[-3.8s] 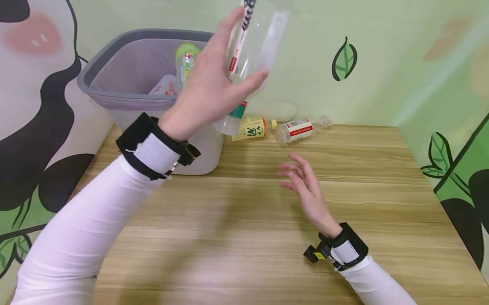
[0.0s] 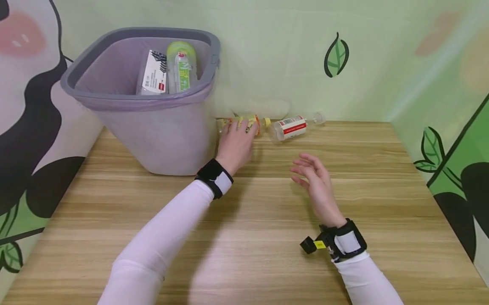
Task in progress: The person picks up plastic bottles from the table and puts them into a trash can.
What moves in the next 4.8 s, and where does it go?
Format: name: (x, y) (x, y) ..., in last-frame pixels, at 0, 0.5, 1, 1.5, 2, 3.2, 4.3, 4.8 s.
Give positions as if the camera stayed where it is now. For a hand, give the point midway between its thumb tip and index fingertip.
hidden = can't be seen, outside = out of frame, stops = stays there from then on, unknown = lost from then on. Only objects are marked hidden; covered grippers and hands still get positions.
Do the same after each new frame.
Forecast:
yellow-label tea bottle: (244, 126) (247, 126) (249, 126) (252, 128) (250, 146) (265, 163) (249, 133) (249, 83)
left hand: (250, 134) (246, 130) (244, 131) (243, 132) (242, 150) (256, 157) (250, 137) (247, 90)
right hand: (293, 159) (290, 159) (291, 159) (291, 159) (288, 159) (289, 160) (280, 153) (271, 144)

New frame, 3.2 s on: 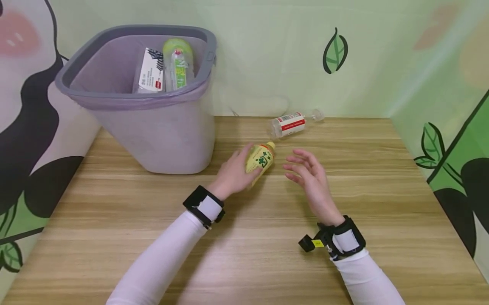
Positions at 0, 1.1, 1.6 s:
yellow-label tea bottle: (258, 162) (241, 136) (234, 86)
left hand: (254, 155) (247, 135) (243, 88)
right hand: (286, 157) (278, 151) (268, 142)

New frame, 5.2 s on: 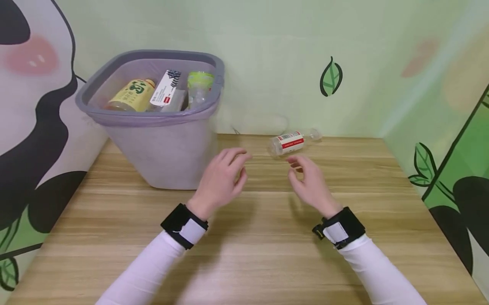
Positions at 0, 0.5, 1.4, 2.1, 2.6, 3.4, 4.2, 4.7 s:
clear bottle with red and white label: (293, 141) (293, 141) (290, 144) (283, 161) (285, 156) (271, 161) (260, 163) (255, 135)
left hand: (244, 162) (244, 169) (244, 175) (239, 174) (239, 170) (256, 164) (254, 165) (247, 139)
right hand: (283, 164) (282, 151) (279, 147) (274, 159) (272, 147) (268, 151) (269, 149) (273, 148)

